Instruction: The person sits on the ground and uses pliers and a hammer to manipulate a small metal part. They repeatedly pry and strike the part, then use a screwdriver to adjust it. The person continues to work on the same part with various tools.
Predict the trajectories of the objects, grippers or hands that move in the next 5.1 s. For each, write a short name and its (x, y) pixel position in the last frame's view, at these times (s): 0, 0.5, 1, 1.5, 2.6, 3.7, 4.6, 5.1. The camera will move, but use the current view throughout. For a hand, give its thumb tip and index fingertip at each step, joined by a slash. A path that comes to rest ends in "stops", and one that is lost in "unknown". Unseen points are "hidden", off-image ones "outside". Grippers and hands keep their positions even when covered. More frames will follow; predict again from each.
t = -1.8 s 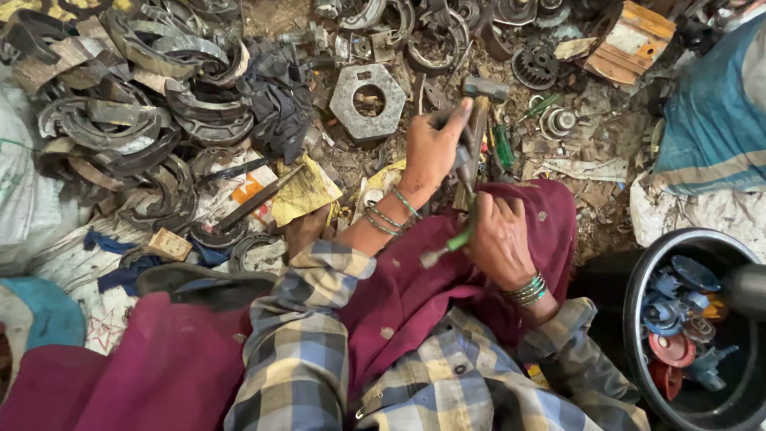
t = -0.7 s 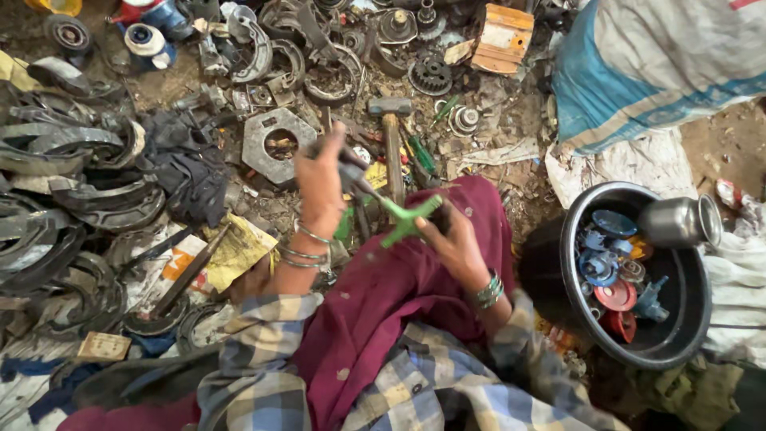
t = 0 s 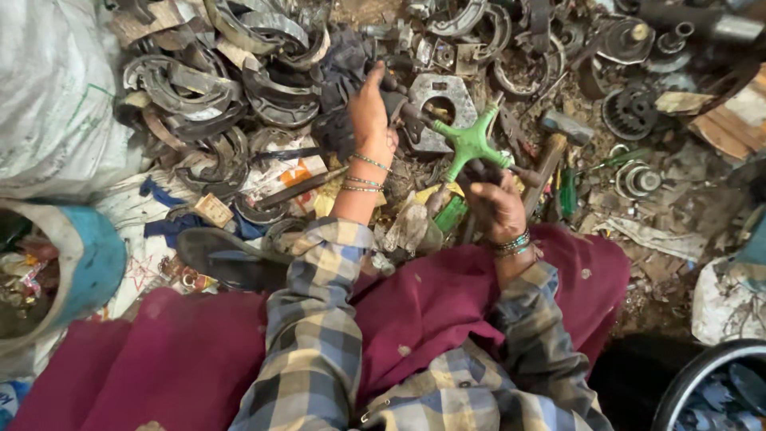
green cross socket wrench: (470, 142) (472, 171) (489, 140) (492, 148) (475, 142) (470, 148) (462, 155) (461, 143)
dark cylindrical metal part: (393, 105) (400, 107) (396, 101) (412, 117) (398, 108) (402, 113) (404, 114) (391, 105)
left hand: (377, 62)/(390, 94) (392, 60)/(401, 90) (386, 56)/(394, 78) (400, 72)/(410, 95) (384, 65)/(394, 93) (396, 70)/(402, 98) (399, 70)/(403, 99) (381, 58)/(388, 87)
right hand: (477, 189)/(473, 163) (459, 183)/(463, 159) (464, 163)/(480, 138) (487, 157)/(493, 131) (460, 163)/(468, 151) (488, 158)/(483, 147) (490, 143)/(462, 176) (482, 157)/(481, 149)

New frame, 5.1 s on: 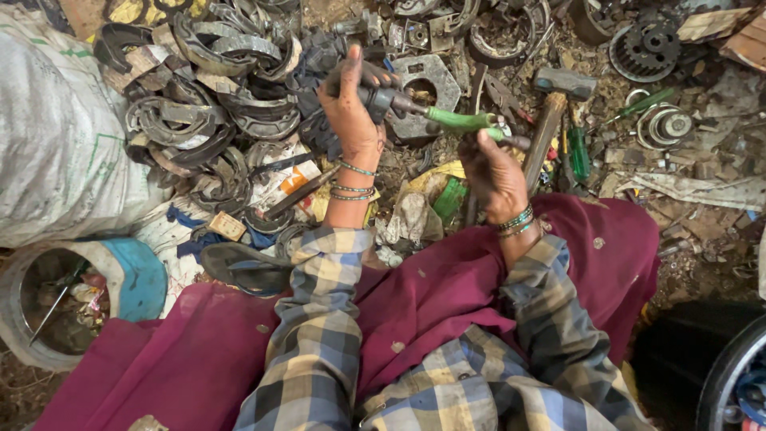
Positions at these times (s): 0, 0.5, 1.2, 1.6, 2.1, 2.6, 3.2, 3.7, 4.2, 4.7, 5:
green cross socket wrench: (462, 121) (461, 124) (434, 115) (406, 135) (414, 130) (419, 127) (435, 127) (431, 132) (432, 141) (435, 169) (435, 169)
dark cylindrical metal part: (373, 97) (382, 103) (336, 92) (315, 89) (325, 86) (328, 85) (321, 81) (332, 80) (335, 78) (402, 95) (443, 127)
left hand: (352, 53)/(368, 80) (365, 62)/(382, 84) (297, 53)/(317, 75) (282, 45)/(301, 74) (293, 41)/(314, 67) (296, 40)/(315, 65) (283, 39)/(305, 65) (301, 34)/(322, 61) (301, 35)/(324, 58) (377, 48)/(397, 74) (436, 82)/(449, 110)
right hand: (485, 132)/(486, 123) (487, 129)/(474, 130) (539, 111)/(471, 126) (453, 161)/(442, 146) (467, 138)/(450, 141) (451, 149)/(458, 141) (445, 155)/(446, 149) (445, 160)/(442, 148) (453, 167)/(450, 153) (468, 139)/(467, 128) (477, 126)/(463, 146)

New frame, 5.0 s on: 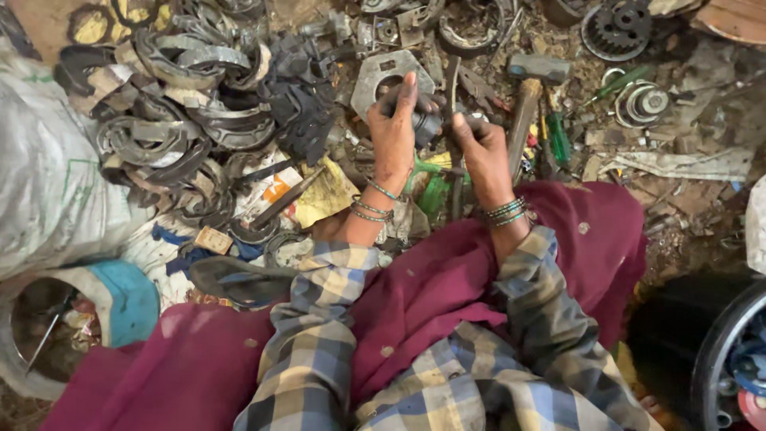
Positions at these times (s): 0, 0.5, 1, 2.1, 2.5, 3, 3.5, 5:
right hand: (457, 117)/(445, 139) (430, 140)/(443, 123) (442, 124)/(440, 119) (438, 138)/(450, 119) (435, 140)/(448, 122) (441, 136)/(450, 125) (433, 137)/(449, 132) (439, 139)/(452, 126)

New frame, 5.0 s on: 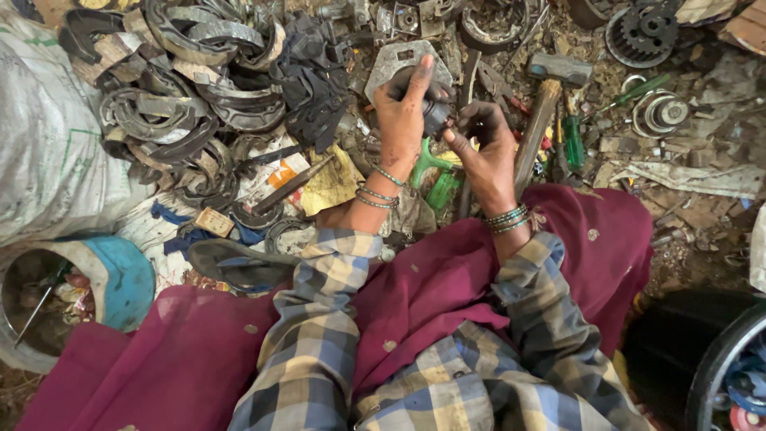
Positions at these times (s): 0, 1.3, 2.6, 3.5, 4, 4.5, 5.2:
green cross socket wrench: (426, 160) (426, 160) (424, 153) (451, 110) (430, 131) (431, 131) (424, 141)
dark cylindrical metal part: (432, 114) (429, 112) (374, 59) (340, 42) (353, 60) (367, 58) (360, 62)
left hand: (428, 63)/(438, 87) (424, 64)/(436, 85) (351, 20)/(373, 34) (307, 1)/(327, 9) (338, 13)/(354, 23) (357, 12)/(362, 19) (346, 16)/(364, 39)
right hand: (450, 135)/(464, 122) (454, 129)/(469, 116) (438, 168)/(439, 140) (456, 123)/(460, 125) (439, 139)/(449, 154) (440, 138)/(445, 154) (467, 154)/(432, 142)

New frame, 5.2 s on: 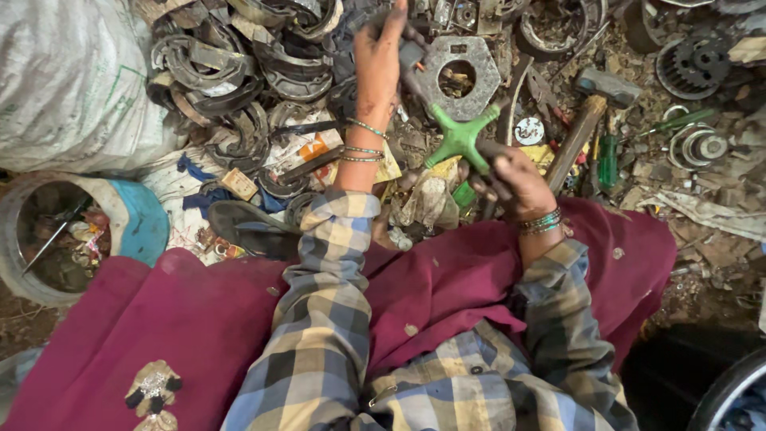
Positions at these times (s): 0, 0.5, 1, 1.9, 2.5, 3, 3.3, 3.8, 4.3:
green cross socket wrench: (460, 138) (458, 155) (446, 157) (452, 148) (477, 175) (461, 179) (449, 185) (447, 180) (474, 177)
dark cylindrical metal part: (408, 50) (420, 64) (421, 68) (411, 60) (445, 81) (442, 92) (451, 97) (461, 99) (442, 88)
left hand: (404, 2)/(415, 29) (428, 13)/(431, 40) (433, 18)/(434, 30) (416, 6)/(418, 43) (467, 39)/(456, 67) (466, 42)/(459, 75) (480, 51)/(482, 59) (490, 58)/(488, 59) (465, 58)/(471, 71)
right hand: (500, 156)/(464, 141) (471, 164)/(453, 167) (431, 167)/(452, 185) (458, 149)/(440, 151) (455, 177)/(451, 149) (431, 185)/(434, 176) (426, 185)/(431, 175) (431, 171)/(435, 159) (453, 193)/(447, 165)

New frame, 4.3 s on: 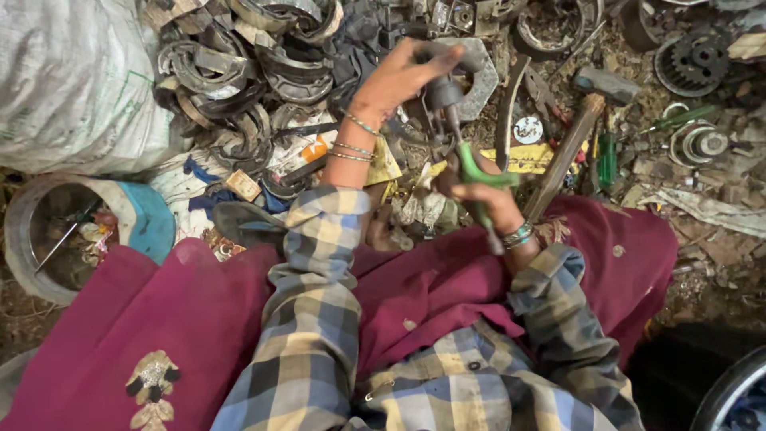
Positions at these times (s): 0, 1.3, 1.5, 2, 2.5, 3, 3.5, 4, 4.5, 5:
green cross socket wrench: (474, 177) (454, 172) (448, 176) (455, 170) (496, 163) stops
dark cylindrical metal part: (440, 89) (447, 91) (434, 95) (440, 91) (468, 78) (469, 75) (466, 79) (471, 75) (454, 82) (473, 80)
left hand: (463, 59)/(470, 72) (466, 52)/(460, 70) (453, 54)/(452, 70) (464, 74)/(441, 71) (456, 68)/(462, 55) (450, 66)/(461, 58) (452, 74)/(473, 43) (462, 78)/(479, 44) (443, 66)/(465, 59) (461, 70)/(469, 56)
right hand: (453, 193)/(448, 166) (445, 182)/(453, 157) (439, 189)/(448, 158) (441, 183)/(447, 149) (489, 175)/(475, 151) (494, 173)/(479, 148) (505, 181)/(484, 157) (505, 178)/(483, 155) (493, 182)/(475, 159) (503, 180)/(481, 157)

